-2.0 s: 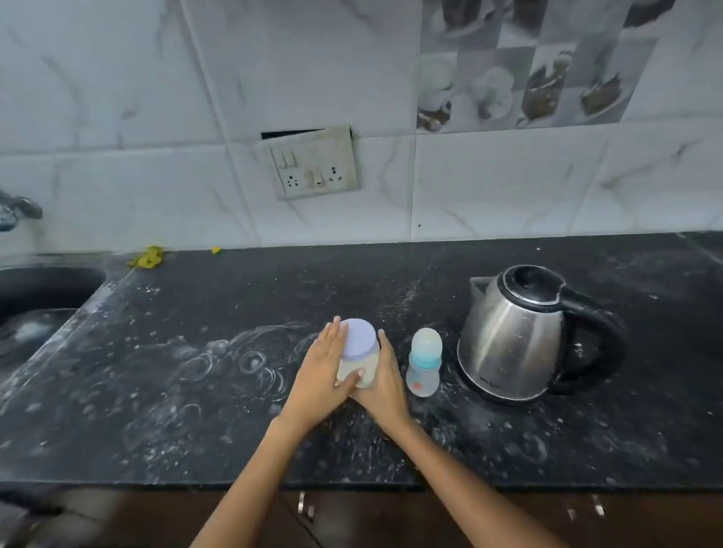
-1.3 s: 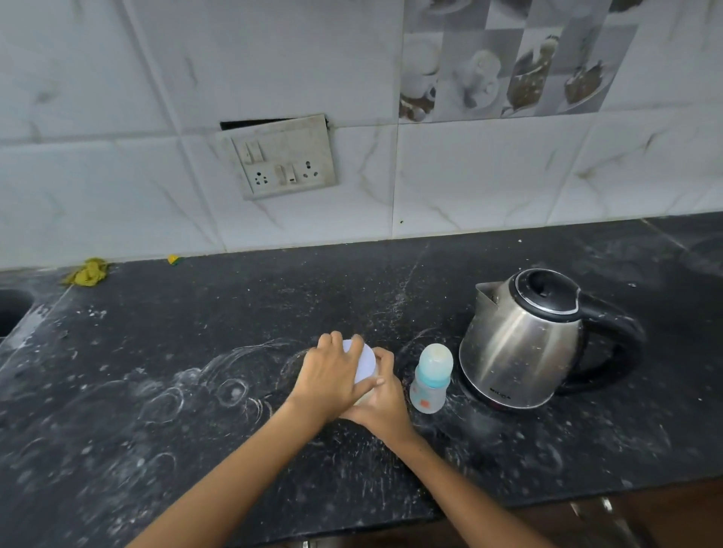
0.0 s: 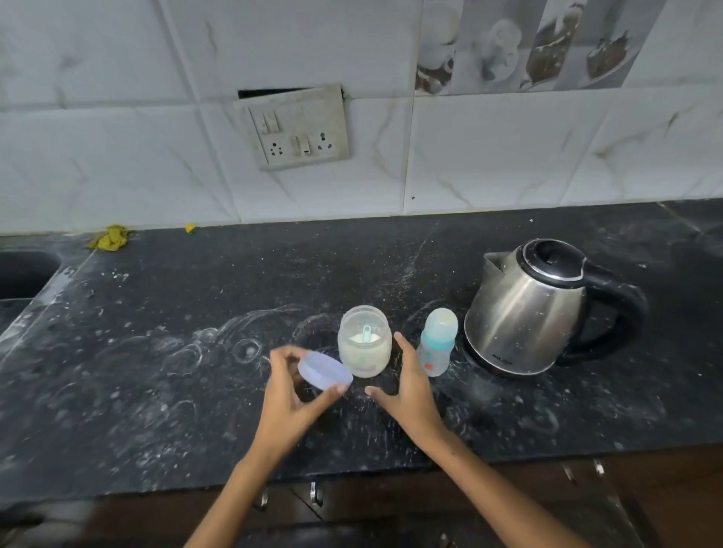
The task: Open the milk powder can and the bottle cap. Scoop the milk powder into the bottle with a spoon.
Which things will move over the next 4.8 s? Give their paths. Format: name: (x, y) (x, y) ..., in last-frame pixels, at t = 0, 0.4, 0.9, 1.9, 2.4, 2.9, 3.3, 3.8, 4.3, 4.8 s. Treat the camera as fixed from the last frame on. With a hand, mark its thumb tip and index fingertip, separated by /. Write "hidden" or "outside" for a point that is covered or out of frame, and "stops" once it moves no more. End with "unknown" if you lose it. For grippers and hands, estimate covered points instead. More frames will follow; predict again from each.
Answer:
round lavender lid: (325, 372) (341, 416) (350, 415) stops
translucent baby bottle: (434, 358) (434, 358) (434, 356) (455, 337) stops
clear bottle cap with blue ring: (439, 329) (439, 329) (431, 322) (437, 316) (422, 309) (415, 418) stops
small light blue scoop: (366, 333) (366, 333) (366, 333) (366, 333) (366, 333) (366, 333) (366, 333) (369, 340) (371, 349) (373, 357)
left hand: (347, 389)/(311, 355) (358, 439)/(333, 395) (431, 342)/(426, 292) (454, 328)/(442, 290) (447, 318)/(424, 288) (427, 437)/(431, 402) (392, 379)/(337, 337) (387, 371)/(368, 325) (384, 382)/(369, 329) (380, 384)/(364, 327)
right hand: (365, 387)/(398, 335) (416, 394)/(429, 375) (420, 353)/(430, 332) (425, 341)/(445, 327) (407, 362)/(441, 344) (448, 379)/(465, 356) (411, 339)/(415, 324) (382, 319)/(374, 318) (387, 357)/(386, 362) (407, 338)/(390, 348)

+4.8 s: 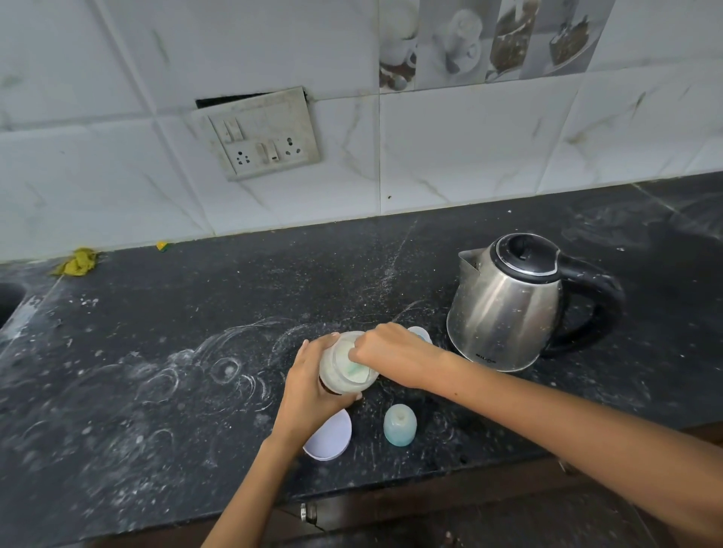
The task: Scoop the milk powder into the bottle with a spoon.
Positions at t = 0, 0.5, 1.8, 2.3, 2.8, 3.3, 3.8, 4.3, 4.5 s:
translucent baby bottle: (418, 339) (418, 339) (418, 339) (418, 339) (439, 349) (452, 344) (457, 347) stops
small light blue scoop: (355, 367) hidden (375, 350) (384, 332) (451, 336) (453, 340) stops
left hand: (361, 396)/(342, 338) (369, 395)/(352, 339) (368, 394)/(348, 336) (381, 376)/(327, 325) (440, 372)/(396, 323) (437, 363)/(420, 330) (443, 361)/(431, 329) (457, 374)/(438, 334) (453, 373)/(435, 333)
right hand: (386, 346)/(369, 358) (394, 364)/(392, 377) (398, 350)/(398, 344) (411, 339)/(410, 334) (482, 346)/(481, 343) (485, 348)/(484, 344) (469, 349)/(465, 332) (481, 351)/(465, 350) (483, 352)/(467, 353)

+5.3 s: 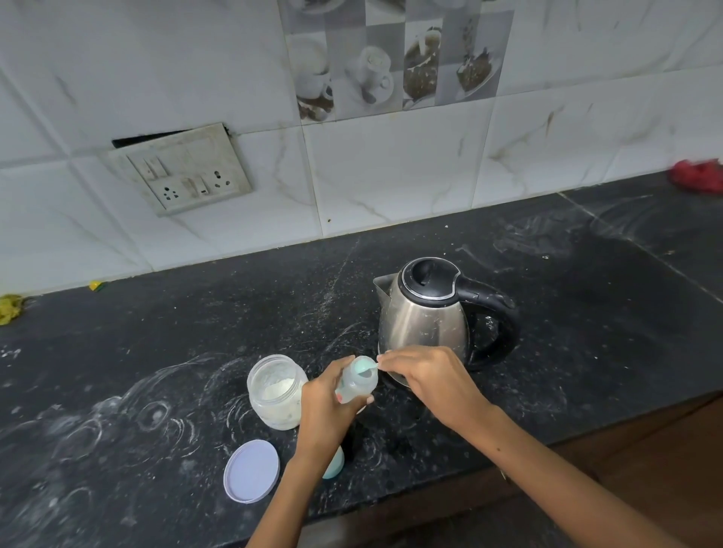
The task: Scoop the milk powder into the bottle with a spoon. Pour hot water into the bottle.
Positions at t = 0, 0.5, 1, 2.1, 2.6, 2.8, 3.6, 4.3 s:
translucent baby bottle: (357, 381) (356, 378) (352, 385) (359, 388) (351, 404) (351, 404) (358, 389) (369, 358)
small light blue scoop: (369, 366) (369, 367) (370, 361) (375, 354) (291, 365) (283, 369) (278, 388) (278, 388)
left hand: (372, 399)/(355, 359) (370, 396)/(354, 356) (369, 402)/(350, 363) (379, 404)/(353, 367) (290, 419)/(285, 406) (283, 429)/(278, 413) (381, 402)/(350, 365) (386, 369)/(360, 341)
right hand: (399, 377)/(377, 371) (394, 364)/(373, 370) (395, 359)/(380, 351) (393, 359)/(392, 351) (308, 361)/(305, 358) (289, 363)/(290, 354) (440, 365)/(438, 356) (465, 309)/(469, 273)

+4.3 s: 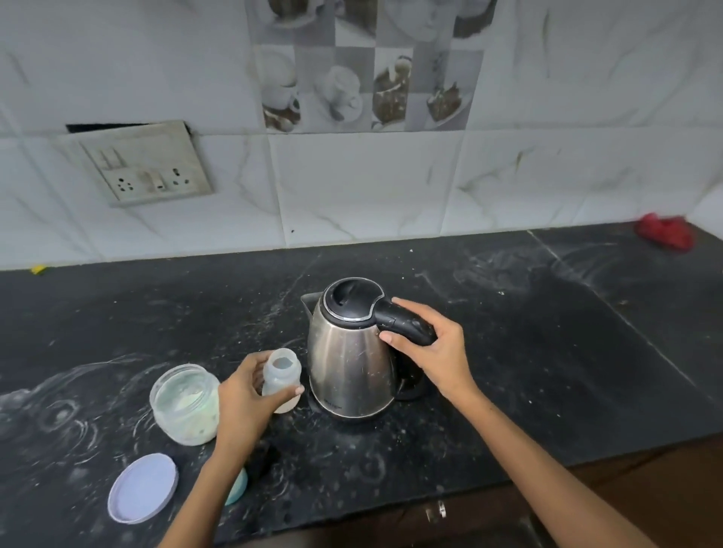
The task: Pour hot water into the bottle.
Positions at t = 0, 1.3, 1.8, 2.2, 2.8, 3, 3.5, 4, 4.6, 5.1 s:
translucent baby bottle: (281, 379) (277, 365) (279, 370) (280, 372) (282, 376) (282, 378) (282, 380) (282, 383) stops
steel kettle with black handle: (356, 350) (377, 361) (380, 357) (384, 360) (386, 360) (387, 361) (386, 361) (386, 362) (386, 365) (378, 362)
left hand: (303, 392)/(280, 359) (294, 389)/(283, 347) (295, 396)/(288, 353) (296, 399)/(288, 355) (297, 404)/(290, 361) (296, 403)/(290, 362) (297, 405)/(290, 362) (298, 407)/(291, 364) (302, 406)/(291, 364) (301, 397)/(282, 361)
right hand: (384, 338)/(394, 302) (345, 328)/(338, 286) (343, 324)/(338, 283) (341, 328)/(336, 287) (342, 328)/(337, 287) (343, 329)/(338, 288) (342, 330)/(337, 288) (344, 329)/(339, 287) (358, 330)/(350, 288) (399, 330)/(406, 288)

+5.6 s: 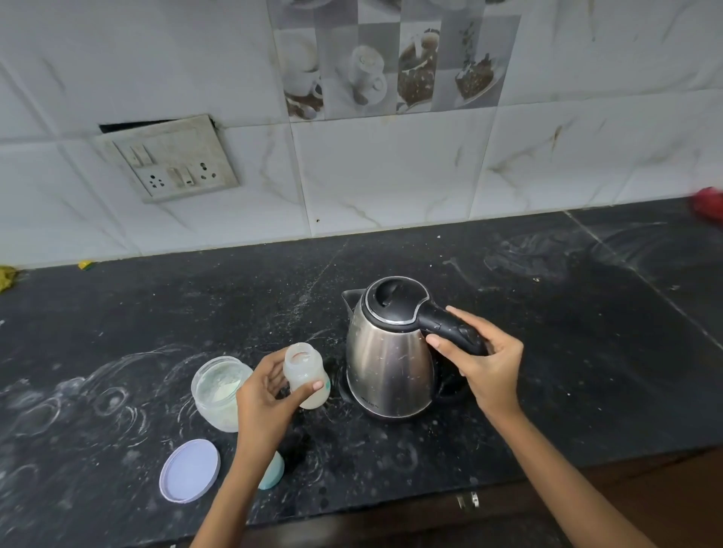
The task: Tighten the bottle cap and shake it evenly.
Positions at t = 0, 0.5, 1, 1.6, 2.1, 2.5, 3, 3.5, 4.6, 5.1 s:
translucent baby bottle: (306, 376) (303, 403) (213, 462) (245, 471) (287, 459) (282, 465) (269, 451) (262, 448) (252, 452) (255, 437)
clear bottle cap with blue ring: (270, 470) (270, 470) (270, 470) (308, 414) (290, 427) (303, 407) (289, 382) (287, 376) (286, 387) (268, 362)
left hand: (322, 388)/(301, 352) (323, 420)/(296, 379) (243, 476)/(208, 429) (263, 487)/(240, 442) (307, 472)/(290, 432) (304, 462)/(297, 425) (288, 455)/(288, 409) (280, 449)/(279, 399) (283, 448)/(269, 407) (263, 432)/(268, 401)
right hand: (430, 341)/(447, 307) (426, 339)/(436, 319) (274, 475)/(285, 425) (292, 425)/(304, 388) (279, 450)/(264, 407) (266, 443)/(291, 394) (249, 426)/(271, 371) (259, 426)/(263, 382) (249, 430)/(275, 380) (255, 463)/(277, 388)

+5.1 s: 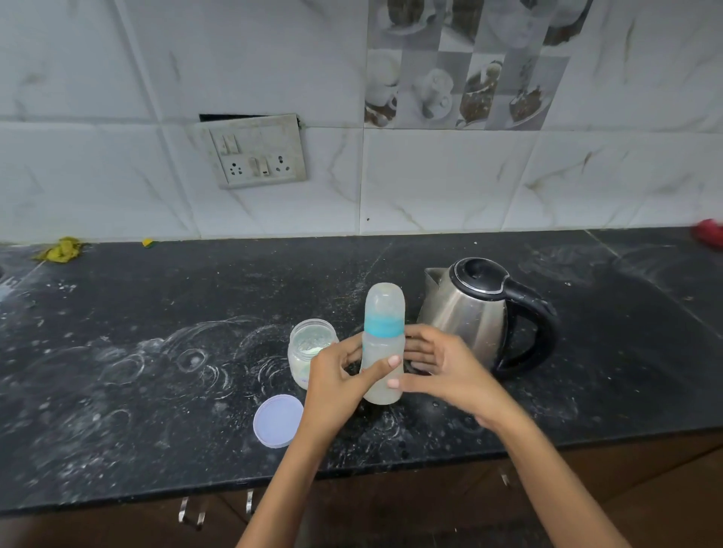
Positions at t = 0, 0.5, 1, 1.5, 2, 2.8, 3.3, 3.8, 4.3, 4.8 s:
translucent baby bottle: (383, 367) (393, 355) (400, 357) (402, 370) (409, 367) (408, 377) (408, 366) (414, 370) (442, 377) (441, 404)
clear bottle cap with blue ring: (384, 311) (383, 295) (387, 294) (385, 305) (395, 302) (427, 321) (435, 311) (438, 316) (482, 333) (477, 357)
left hand: (398, 359)/(394, 338) (405, 315)/(379, 264) (399, 310)/(387, 267) (396, 322)/(384, 282) (400, 316)/(394, 278) (396, 322)/(401, 294) (422, 391)/(410, 359) (394, 366)/(397, 378) (391, 423)/(380, 388) (399, 425)/(382, 413)
right hand: (386, 387)/(392, 334) (376, 358)/(390, 318) (395, 348)/(386, 319) (397, 353)/(379, 335) (412, 346)/(389, 335) (412, 359)/(413, 327) (401, 343)/(416, 336) (410, 367)/(446, 292) (446, 371)/(489, 315) (451, 395)/(485, 339)

